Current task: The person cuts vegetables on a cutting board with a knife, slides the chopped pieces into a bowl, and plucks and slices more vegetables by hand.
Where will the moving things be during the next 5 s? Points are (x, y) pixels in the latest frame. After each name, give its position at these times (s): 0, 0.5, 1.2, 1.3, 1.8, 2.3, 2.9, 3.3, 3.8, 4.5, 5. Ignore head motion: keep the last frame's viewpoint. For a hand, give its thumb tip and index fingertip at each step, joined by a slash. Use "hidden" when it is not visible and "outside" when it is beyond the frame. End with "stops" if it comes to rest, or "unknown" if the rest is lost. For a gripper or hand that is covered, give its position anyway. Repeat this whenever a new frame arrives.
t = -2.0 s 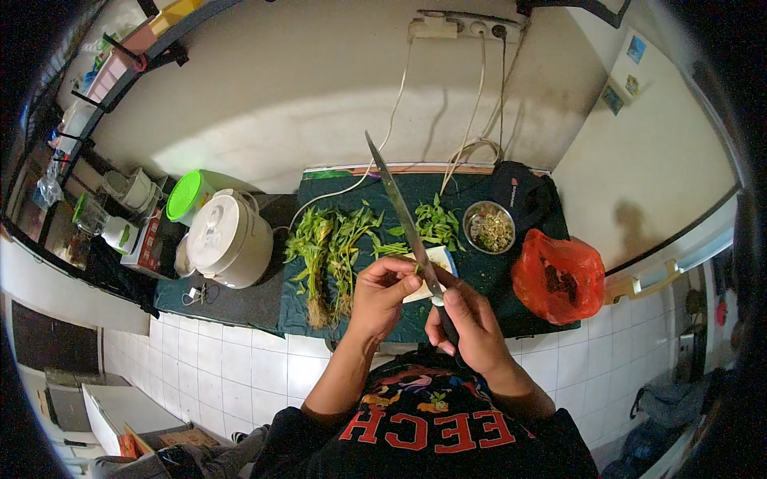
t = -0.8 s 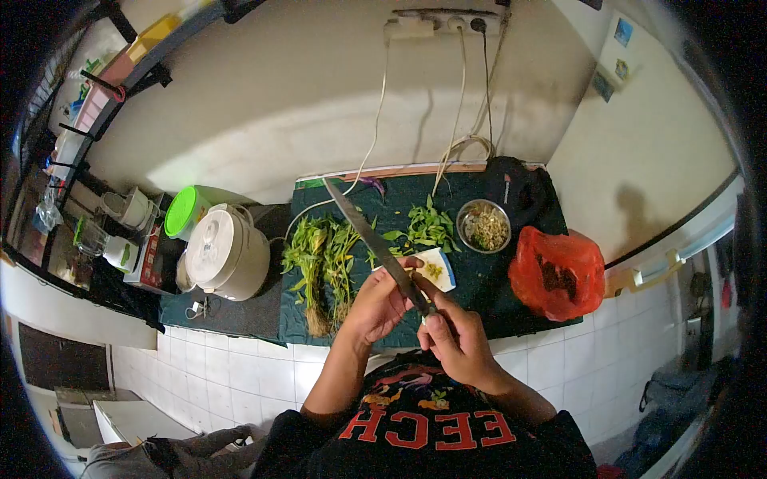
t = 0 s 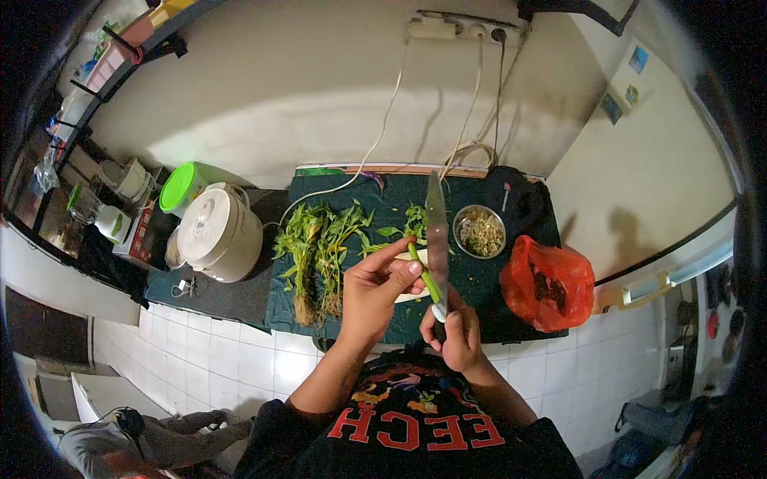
kitchen knife with black handle: (437, 254) (432, 253) (420, 253) (421, 253) (425, 251) (412, 246) (390, 273) (399, 269) (436, 236) (422, 246) (424, 247)
green vegetable stem piece: (424, 272) (424, 278) (417, 280) (417, 279) (424, 290) (416, 292) (368, 284) (369, 286) (415, 275) (407, 251) (408, 252)
left hand: (415, 267)/(410, 239) (418, 275)/(413, 247) (405, 267)/(402, 252) (406, 267)/(403, 252) (407, 272)/(410, 262) (408, 280)/(407, 271) (349, 282)/(351, 283) (349, 284)/(353, 286) (402, 263)/(402, 264) (402, 250)/(396, 227) (404, 250)/(396, 227)
right hand: (456, 311)/(426, 281) (455, 310)/(428, 278) (438, 310)/(420, 277) (438, 310)/(420, 277) (445, 311)/(424, 276) (428, 299)/(416, 277) (401, 272)/(400, 289) (404, 281)/(405, 293) (428, 288)/(431, 271) (453, 292)/(424, 270) (453, 295)/(423, 270)

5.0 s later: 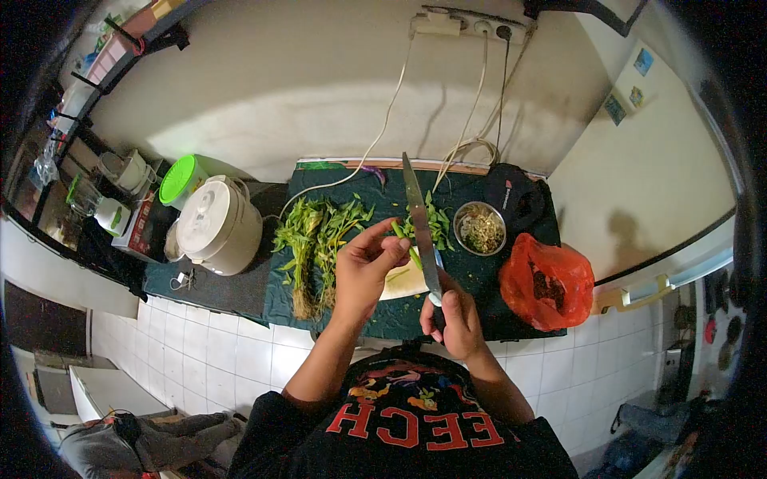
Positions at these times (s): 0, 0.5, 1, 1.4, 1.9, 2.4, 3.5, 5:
kitchen knife with black handle: (424, 242) (421, 242) (419, 244) (415, 246) (413, 241) (415, 242) (421, 247) (416, 260)
green vegetable stem piece: (409, 247) (405, 246) (404, 248) (401, 250) (406, 252) (417, 256) (416, 271) (417, 285)
left hand: (404, 245)/(397, 221) (401, 246)/(391, 223) (399, 247)/(391, 225) (395, 250)/(388, 228) (401, 251)/(393, 229) (409, 255)/(406, 232) (404, 258)/(404, 243) (404, 271)/(406, 260)
right hand: (453, 291)/(424, 265) (448, 291)/(422, 266) (444, 294)/(421, 269) (440, 293)/(416, 269) (438, 287)/(416, 260) (436, 287)/(423, 259) (443, 294)/(416, 270) (429, 309)/(417, 272)

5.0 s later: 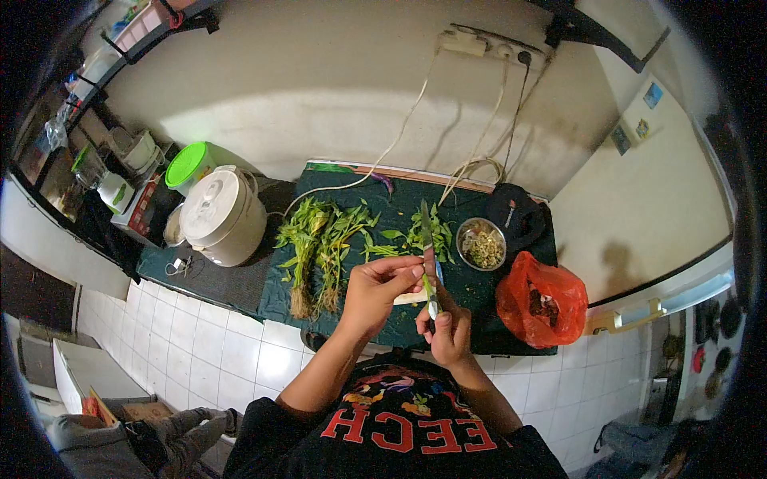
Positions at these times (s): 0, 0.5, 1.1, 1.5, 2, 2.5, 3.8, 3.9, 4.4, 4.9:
kitchen knife with black handle: (429, 263) (429, 256) (431, 255) (428, 256) (423, 256) (412, 263) (450, 337) (449, 335) (444, 335) (447, 350)
green vegetable stem piece: (428, 287) (425, 288) (432, 292) (430, 292) (427, 298) (415, 293) (401, 280) (402, 282) hidden hidden
left hand: (417, 273)/(419, 263) (414, 271)/(414, 261) (420, 274)/(422, 264) (414, 274)/(421, 264) (417, 283)/(421, 274) (398, 287)/(404, 285) (401, 281)/(396, 279) (399, 290)/(394, 287) (397, 278)/(395, 267) (400, 279)/(399, 265)
right hand: (439, 310)/(428, 275) (443, 305)/(419, 310) (439, 302)/(428, 272) (441, 304)/(423, 276) (437, 302)/(419, 279) (439, 289)/(409, 307) (453, 364)/(457, 357) (452, 361)/(456, 357) (447, 360)/(454, 361) (444, 376)/(451, 375)

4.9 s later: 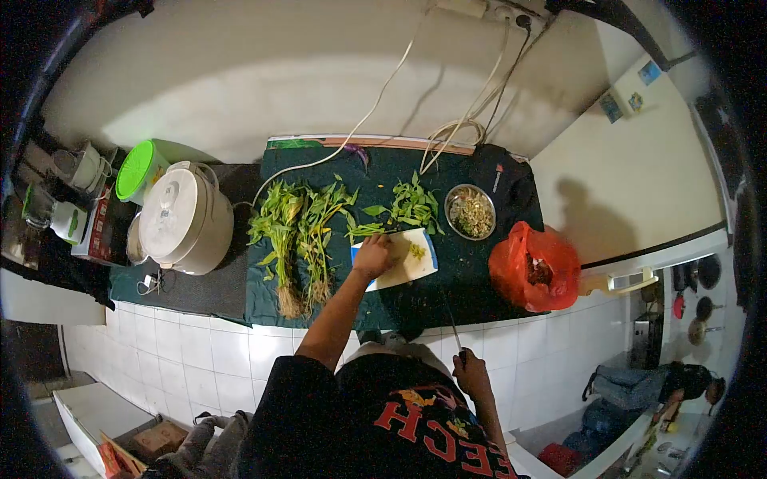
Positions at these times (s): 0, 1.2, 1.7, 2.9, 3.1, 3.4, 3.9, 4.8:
kitchen knife with black handle: (454, 331) (433, 280) (425, 279) (415, 269) (418, 262) (414, 263) (414, 263) (410, 268)
left hand: (393, 261)/(390, 245) (394, 272)/(400, 262) (400, 273)/(406, 266) (398, 268)/(400, 263) (394, 274)/(401, 267) (391, 271)/(395, 263) (391, 269)/(389, 264) (390, 268)/(387, 266)
right hand: (457, 358)/(462, 354) (434, 305)/(443, 304) (426, 303)/(433, 306) (417, 294)/(425, 297) (416, 286)/(425, 287) (416, 286)/(424, 289) (414, 284)/(422, 287) (411, 291)/(419, 294)

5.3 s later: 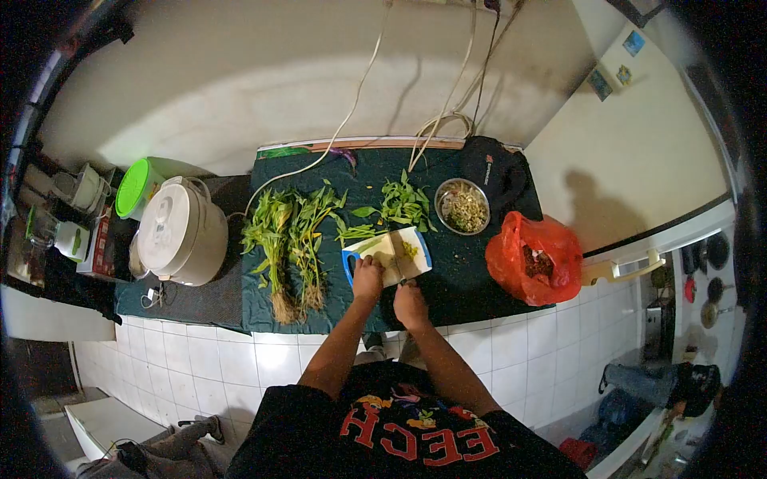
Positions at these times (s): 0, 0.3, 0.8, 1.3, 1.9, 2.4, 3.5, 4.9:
green vegetable stem piece: (386, 267) (385, 267) (386, 267) (391, 261) (399, 260) stops
left hand: (381, 270)/(378, 266) (380, 268)/(377, 266) (377, 270)/(377, 266) (385, 267)/(384, 261) (392, 267)/(392, 261) (395, 263)/(393, 255) (392, 259)/(392, 252) (391, 263)/(392, 259)

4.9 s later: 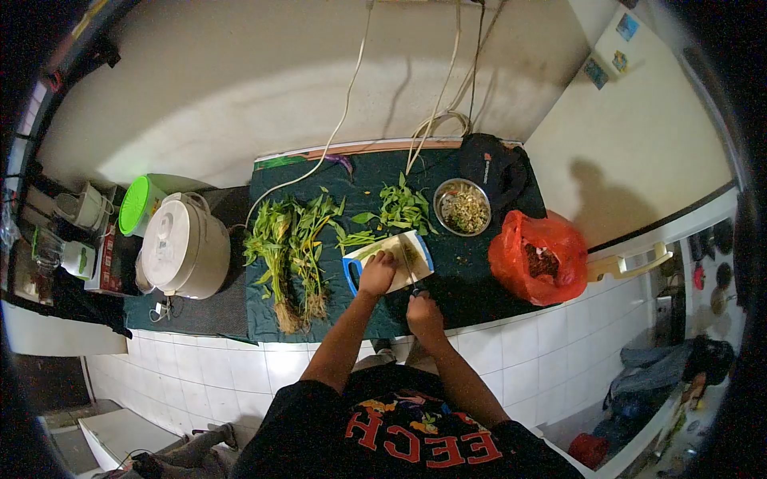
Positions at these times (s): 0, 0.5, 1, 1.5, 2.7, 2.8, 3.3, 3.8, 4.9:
kitchen knife with black handle: (410, 269) (407, 266) (404, 268) (402, 267) (398, 263) (398, 264) (417, 266) (413, 285) (407, 289)
left hand: (392, 269)/(392, 265) (393, 273)/(395, 267) (391, 274)/(393, 269) (391, 275)/(393, 269) (388, 274)/(388, 268) (389, 276)/(389, 270) (399, 265)/(398, 261) (376, 258)/(376, 252) (370, 251)/(371, 232)
right hand: (407, 299)/(419, 299) (405, 289)/(415, 291) (404, 292)/(413, 292) (400, 290)/(407, 291) (397, 287)/(405, 287) (399, 289)/(406, 292) (414, 295)/(422, 296) (416, 312)/(426, 314) (416, 321)/(427, 319)

